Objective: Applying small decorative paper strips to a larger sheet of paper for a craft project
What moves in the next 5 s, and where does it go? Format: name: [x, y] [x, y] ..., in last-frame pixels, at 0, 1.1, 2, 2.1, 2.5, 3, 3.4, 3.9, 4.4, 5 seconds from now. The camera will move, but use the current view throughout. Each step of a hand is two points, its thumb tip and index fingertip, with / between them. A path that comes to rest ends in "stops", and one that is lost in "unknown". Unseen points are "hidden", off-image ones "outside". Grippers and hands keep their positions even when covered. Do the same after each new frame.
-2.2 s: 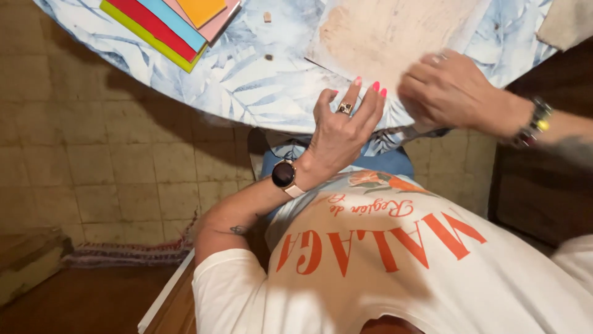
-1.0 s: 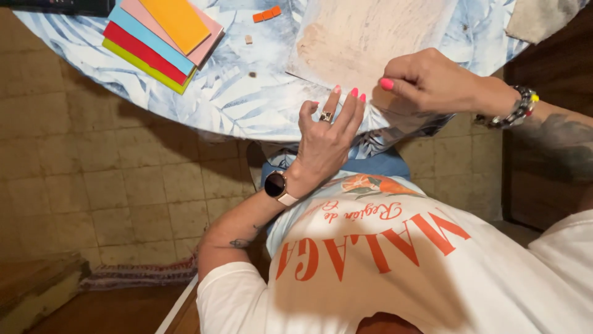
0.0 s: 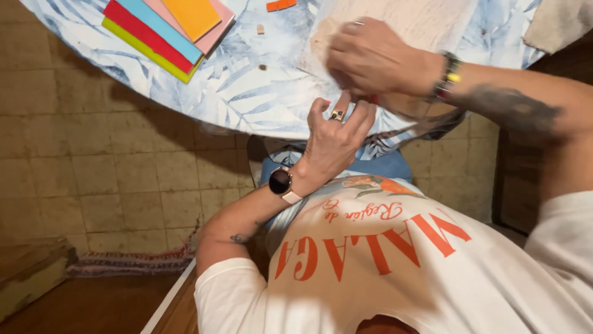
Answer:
small orange mosaic tile: hidden [379, 85] hidden hidden hidden hidden hidden hidden hidden [363, 77]
left hand: [352, 126]/[370, 105] [369, 103]/[369, 75] [378, 146]/[361, 96] [376, 146]/[360, 98] [378, 152]/[360, 94] [372, 151]/[357, 95] [372, 148]/[358, 97] [372, 148]/[357, 97] [379, 129]/[356, 90] [356, 97]/[358, 69]
right hand: [337, 71]/[343, 68] [384, 77]/[393, 98] [367, 80]/[376, 80] [341, 64]/[341, 65] [390, 99]/[401, 100] [390, 100]/[396, 101] [332, 65]/[337, 68] [329, 65]/[337, 63] [393, 90]/[390, 92] [368, 75]/[374, 93]

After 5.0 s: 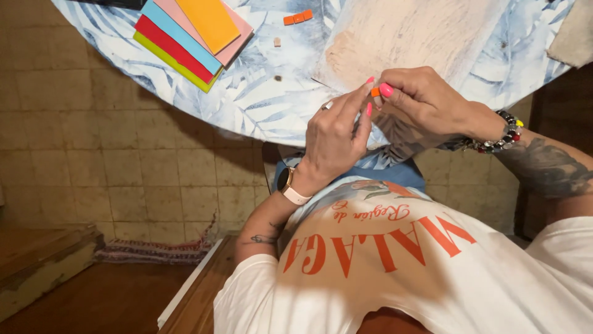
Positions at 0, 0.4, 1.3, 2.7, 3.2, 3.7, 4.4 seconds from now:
small orange mosaic tile: [375, 92] [376, 93] [336, 82] [357, 91] hidden hidden hidden
left hand: [368, 111]/[371, 84] [371, 111]/[371, 87] [336, 97]/[332, 70] [353, 104]/[353, 83] [359, 107]/[357, 88] [380, 162]/[369, 109] [377, 157]/[365, 108]
right hand: [380, 90]/[386, 107] [384, 91]/[382, 109] [346, 89]/[339, 105] [358, 79]/[369, 109] [366, 91]/[373, 107] [380, 101]/[391, 100] [378, 98]/[391, 99]

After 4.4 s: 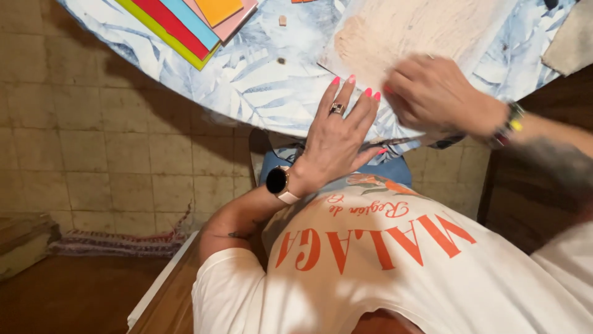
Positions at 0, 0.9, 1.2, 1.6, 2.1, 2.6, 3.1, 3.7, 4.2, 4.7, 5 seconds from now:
small orange mosaic tile: hidden hidden hidden [395, 101] [398, 92] [365, 31] outside outside outside outside outside
left hand: [382, 150]/[375, 98] [379, 151]/[373, 100] [391, 138]/[385, 91] [392, 116]/[398, 88] [389, 112]/[398, 84] [350, 56]/[354, 34] [349, 55]/[354, 32] [350, 53]/[353, 27] [354, 55]/[356, 28] [428, 132]/[409, 35] [449, 141]/[504, 39]
right hand: [387, 90]/[400, 92] [375, 84]/[376, 76] [429, 106]/[427, 110] [402, 99]/[400, 116] [404, 87]/[404, 99] outside outside outside outside [430, 69]/[439, 1] [518, 46]/outside

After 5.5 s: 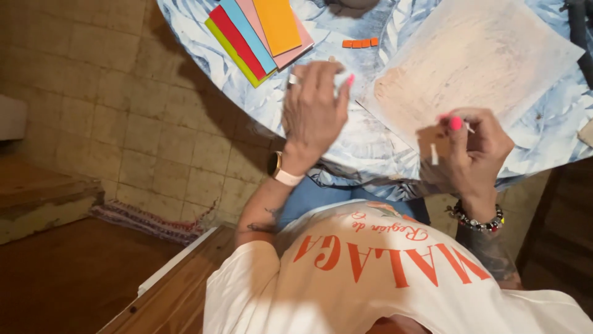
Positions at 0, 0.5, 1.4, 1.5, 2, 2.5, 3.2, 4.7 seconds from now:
small orange mosaic tile with beige back: [332, 59] [355, 75] [402, 108] [408, 112] [407, 118] [411, 123] hidden hidden
left hand: [351, 80]/[342, 70] [331, 59]/[326, 56] [411, 122]/[411, 116] [409, 121]/[410, 115] [410, 127]/[414, 110] [407, 132]/[415, 115] [409, 146]/[416, 134] [404, 194]/[409, 141]
right hand: [456, 116]/[449, 120] [443, 138]/[441, 163] [426, 108]/[410, 126] [424, 105]/[410, 126] [417, 107]/[411, 131] [434, 112]/[414, 139] [416, 134]/[416, 148] [423, 129]/[425, 132]

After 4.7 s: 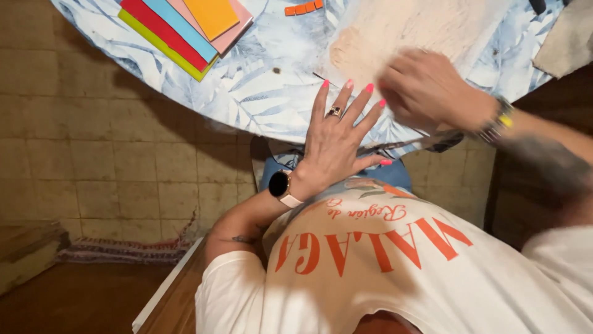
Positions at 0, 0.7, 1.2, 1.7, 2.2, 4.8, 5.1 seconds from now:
left hand: [387, 161]/[382, 105] [385, 162]/[384, 106] [386, 160]/[385, 107] [402, 116]/[414, 88] [402, 117]/[410, 99] unknown
right hand: [392, 89]/[394, 92] [416, 106]/[421, 112] [379, 82]/[391, 84] [413, 104]/[411, 114] [406, 104]/[407, 113] unknown

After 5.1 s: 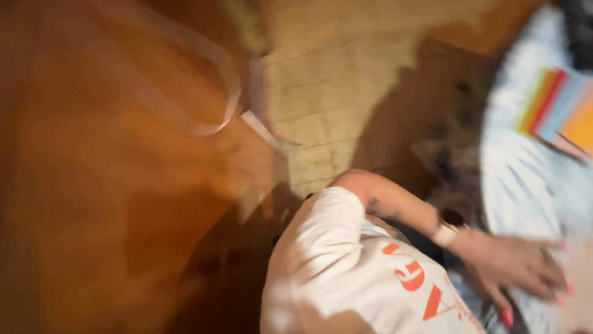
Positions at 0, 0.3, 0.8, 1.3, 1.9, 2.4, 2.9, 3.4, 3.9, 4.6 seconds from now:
left hand: [512, 323]/[558, 305] outside [529, 313]/[586, 287] [517, 302]/[585, 288] [516, 303]/[585, 289] [519, 303]/[582, 287] outside outside [564, 302]/outside [523, 296]/[580, 283]
right hand: [563, 284]/[557, 274] outside [590, 292]/outside [584, 322]/[586, 327] [583, 323]/[586, 323] [587, 288]/[590, 299] outside outside [592, 308]/[591, 320] [580, 313]/[582, 312]

